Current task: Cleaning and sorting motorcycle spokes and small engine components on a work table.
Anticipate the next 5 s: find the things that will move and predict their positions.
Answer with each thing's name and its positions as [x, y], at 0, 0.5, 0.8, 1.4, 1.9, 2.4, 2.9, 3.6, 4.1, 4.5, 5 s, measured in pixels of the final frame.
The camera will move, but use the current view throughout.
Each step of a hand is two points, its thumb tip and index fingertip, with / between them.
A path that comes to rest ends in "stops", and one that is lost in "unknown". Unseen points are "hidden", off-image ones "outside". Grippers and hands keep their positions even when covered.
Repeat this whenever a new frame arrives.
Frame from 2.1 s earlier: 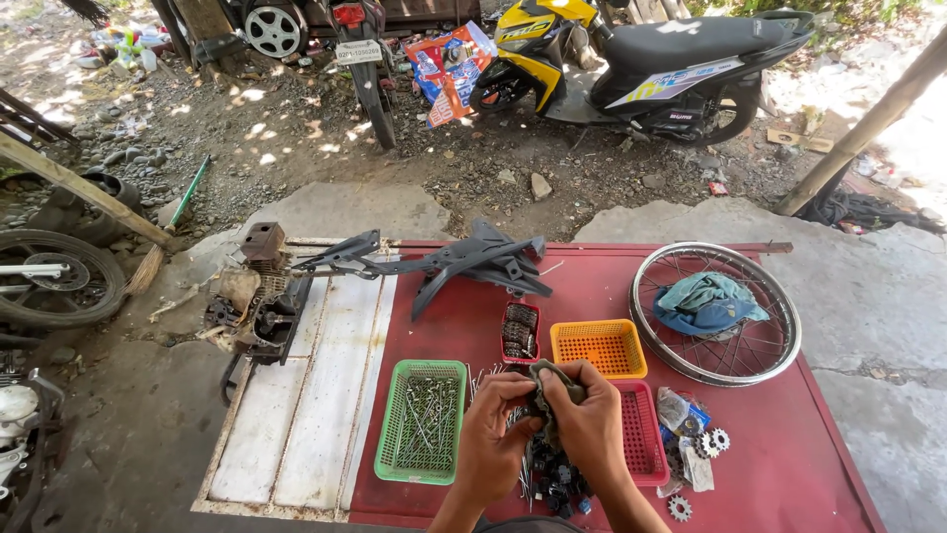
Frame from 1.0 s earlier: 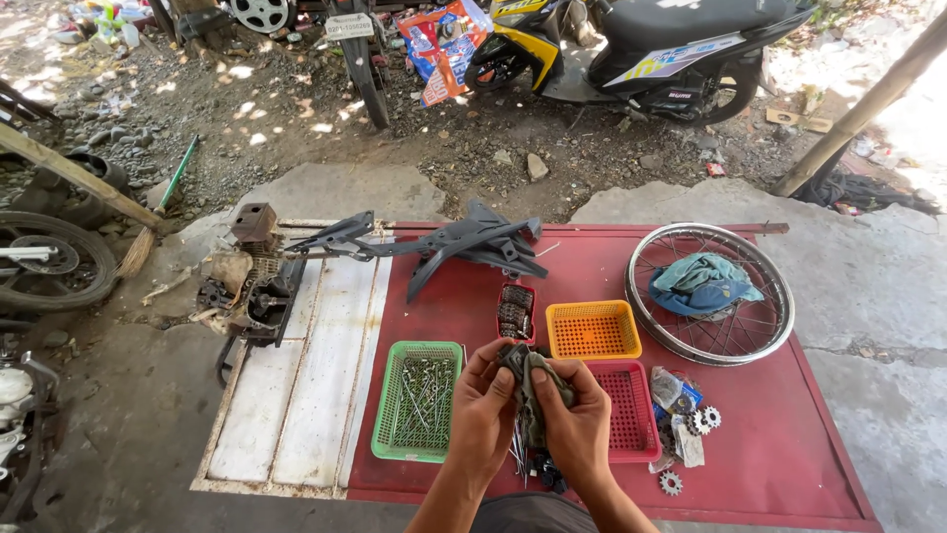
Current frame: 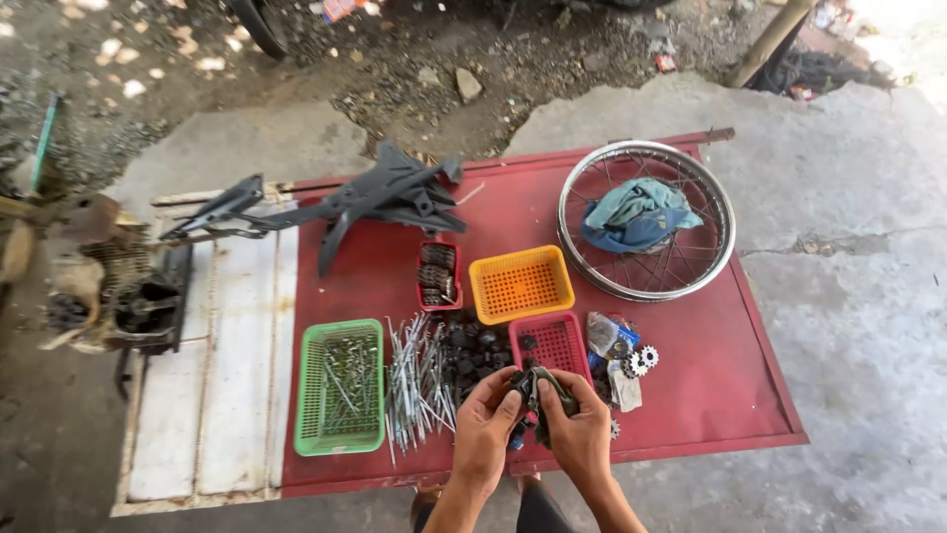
olive-green cleaning rag: [545, 400] [555, 354] [541, 352] [514, 353] [497, 330] [477, 365] [487, 398] [586, 390] [482, 358] [462, 358] [491, 347]
round black plastic cap: [521, 383] [541, 353] [531, 351] [572, 333] stops
small black rectangular plastic part: hidden hidden hidden hidden [479, 326] [450, 346] [455, 377] [539, 372] [460, 343] [425, 338] [464, 345]
left hand: [515, 397]/[517, 372] [546, 350]/[537, 346] [532, 346]/[526, 341] [481, 353]/[475, 336] [476, 331]/[479, 321] [449, 359]/[468, 358] [450, 384]/[471, 367] [534, 389]/[544, 357] [462, 363]/[471, 325] [436, 372]/[417, 333] [476, 377]/[456, 349]
right hand: [542, 388]/[541, 380] [553, 339]/[554, 340] [539, 340]/[540, 339] [511, 343]/[512, 341] [490, 324]/[491, 318] [464, 358]/[465, 333] [476, 393]/[474, 367] [583, 394]/[574, 370] [476, 361]/[474, 343] [445, 352]/[446, 334] [485, 324]/[483, 325]

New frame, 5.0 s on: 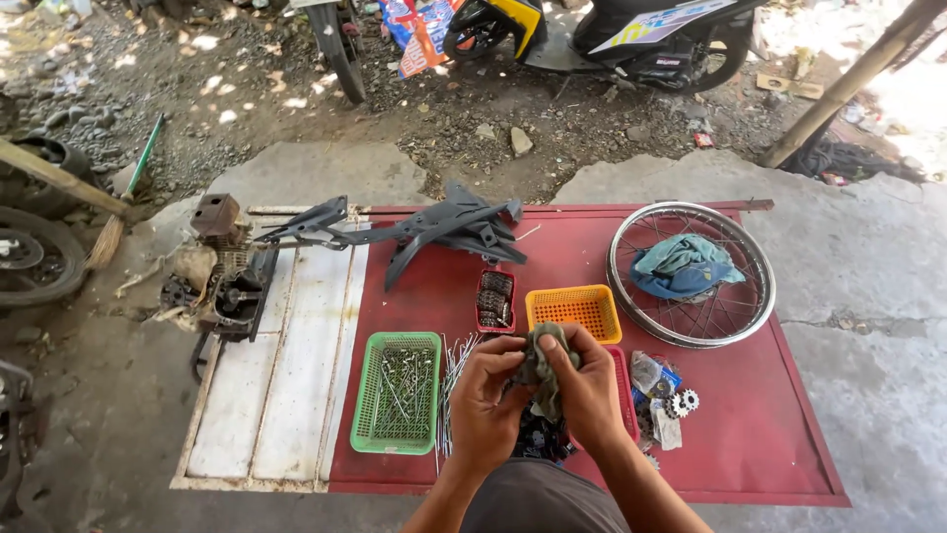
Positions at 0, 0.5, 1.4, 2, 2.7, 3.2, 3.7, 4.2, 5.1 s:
olive-green cleaning rag: [547, 364] [552, 376] [545, 385] [548, 399] [543, 388] [541, 394] [551, 397] [551, 393] [561, 409]
small black rectangular plastic part: [527, 360] [533, 367] [530, 370] [521, 369] [517, 377] [510, 371] [522, 377] [527, 389] [523, 389]
left hand: [533, 388]/[522, 361] [543, 390]/[529, 362] [545, 394]/[524, 352] [530, 389]/[517, 355] [532, 405]/[517, 364] [526, 398]/[499, 346] [529, 399]/[522, 368] [534, 407]/[527, 382] [528, 406]/[520, 382]
right hand: [544, 344]/[541, 346] [556, 353]/[546, 357] [550, 374]/[530, 358] [546, 403]/[529, 375] [545, 393]/[530, 369] [541, 404]/[528, 377] [544, 397]/[535, 367] [554, 393]/[540, 366] [550, 401]/[543, 384]

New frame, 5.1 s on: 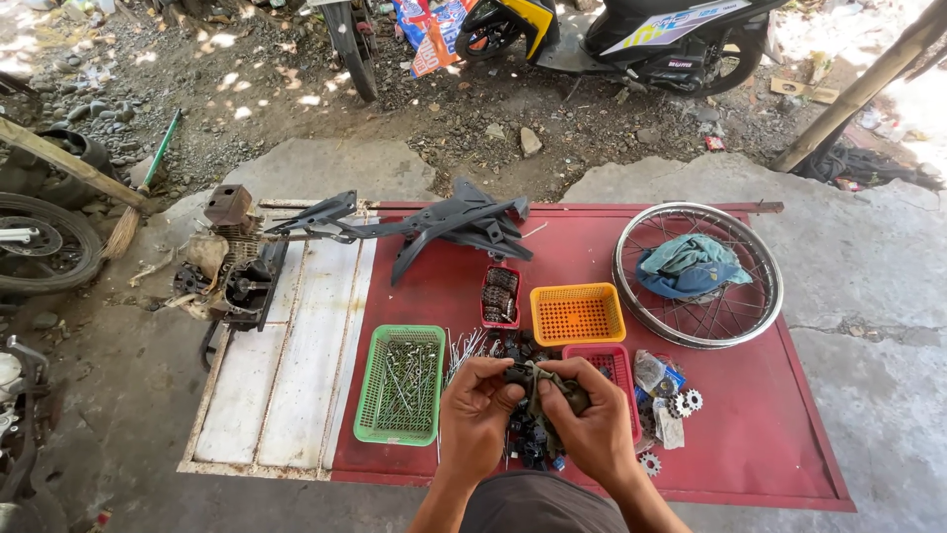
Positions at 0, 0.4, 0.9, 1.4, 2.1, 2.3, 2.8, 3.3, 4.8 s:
olive-green cleaning rag: [555, 397] [554, 400] [564, 398] [559, 401] [547, 391] [534, 398] [537, 373] stops
small black rectangular plastic part: [518, 376] [513, 370] [522, 379] [515, 377] [505, 370] [499, 365] [513, 380] [507, 374] [506, 364]
left hand: [522, 393]/[514, 368] [515, 384]/[506, 362] [522, 398]/[514, 376] [514, 393]/[509, 372] [516, 391]/[499, 358] [496, 381]/[497, 347] [511, 397]/[517, 364] [507, 388]/[511, 357] [494, 364]/[496, 369]
right hand: [544, 389]/[538, 372] [541, 393]/[535, 378] [546, 390]/[542, 381] [540, 402]/[539, 394] [528, 391]/[530, 376] [523, 398]/[519, 379] [527, 374]/[525, 351] [529, 391]/[528, 363] [526, 382]/[531, 362]

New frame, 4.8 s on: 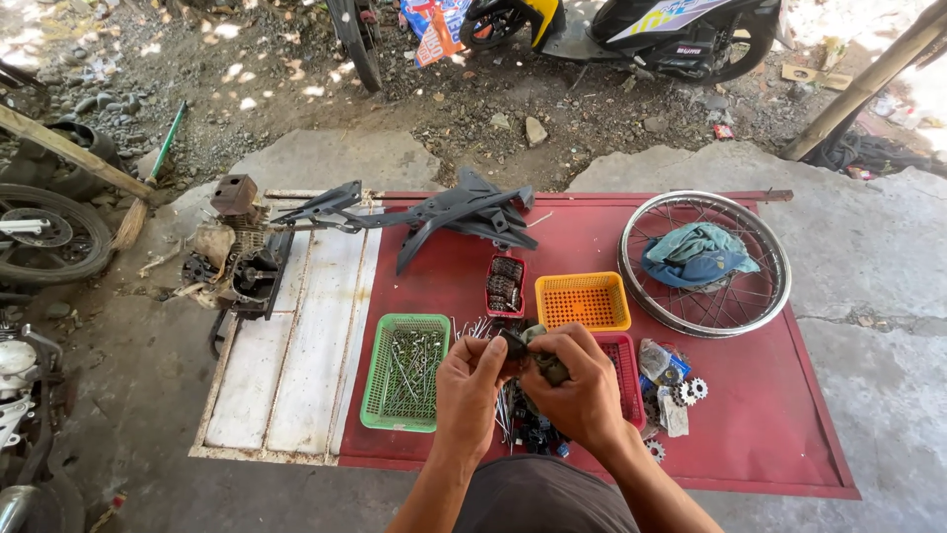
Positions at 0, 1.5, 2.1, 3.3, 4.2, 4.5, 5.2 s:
olive-green cleaning rag: [545, 361] [548, 360] [549, 370] [557, 366] [538, 346] [540, 346] [544, 341]
small black rectangular plastic part: [511, 348] [515, 345] [518, 344] [521, 351] stops
left hand: [498, 347]/[500, 353] [504, 351]/[504, 360] [506, 352]/[519, 344] [531, 381]/[521, 347] [530, 381]/[525, 347] [537, 384]/[527, 348] [536, 377]/[521, 343]
right hand: [530, 365]/[535, 345] [535, 360]/[540, 344] [541, 363]/[544, 349] [540, 369]/[546, 355] [550, 369]/[543, 357] [552, 374]/[548, 362] [557, 366]/[544, 355]

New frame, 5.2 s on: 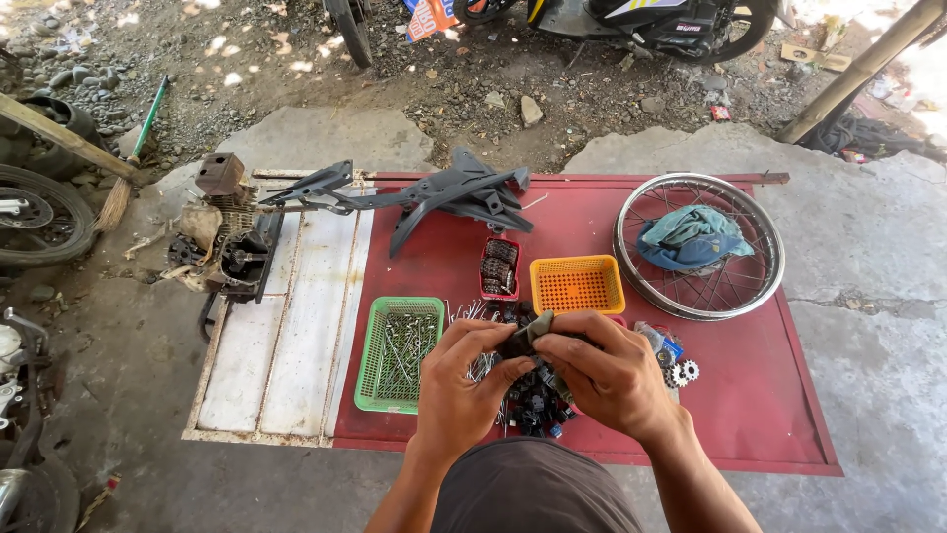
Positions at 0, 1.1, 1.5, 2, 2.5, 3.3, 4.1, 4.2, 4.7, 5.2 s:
olive-green cleaning rag: [540, 329] [549, 340] [553, 345] [555, 344] [554, 343] [563, 351] [549, 354] [549, 355] [551, 349] [540, 372]
small black rectangular plastic part: [516, 345] [510, 328] [513, 328] [515, 324] [514, 324] [519, 341] [515, 328] [515, 328] [517, 334] [504, 333]
left hand: [531, 364]/[517, 331] [501, 338]/[507, 339] [498, 338]/[510, 340] [503, 338]/[514, 341] [503, 338]/[512, 343] [517, 353]/[523, 326] [497, 336]/[513, 323] [507, 340]/[510, 307] [526, 352]/[519, 312] [509, 351]/[502, 312]
right hand: [553, 354]/[540, 343] [532, 349]/[537, 328] [540, 343]/[541, 323] [539, 353]/[547, 324] [537, 353]/[545, 322] [549, 354]/[546, 339] [540, 350]/[539, 327] [541, 347]/[543, 323] [544, 333]/[543, 320] [528, 359]/[526, 352]

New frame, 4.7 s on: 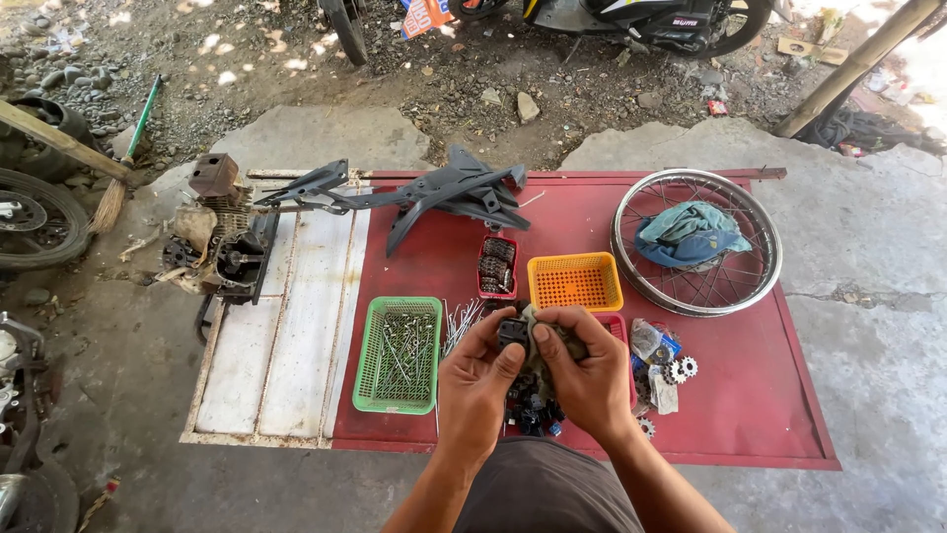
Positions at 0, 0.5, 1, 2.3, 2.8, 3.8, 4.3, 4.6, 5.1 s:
olive-green cleaning rag: [546, 349] [535, 373] [544, 362] [528, 349] [537, 352] [550, 349] [548, 348] [547, 346] [545, 364]
left hand: [522, 353]/[514, 313] [505, 352]/[497, 313] [518, 354]/[511, 312] [505, 356]/[513, 327] [498, 348]/[510, 338] [507, 351]/[512, 332] [508, 351]/[515, 329] [502, 351]/[517, 334] [516, 364]/[524, 326]
right hand: [539, 334]/[538, 321] [523, 359]/[521, 353] [536, 348]/[533, 344] [522, 356]/[520, 334] [530, 353]/[527, 338] [534, 361]/[536, 341] [538, 360]/[536, 339] [541, 358]/[539, 337] [542, 353]/[536, 334]

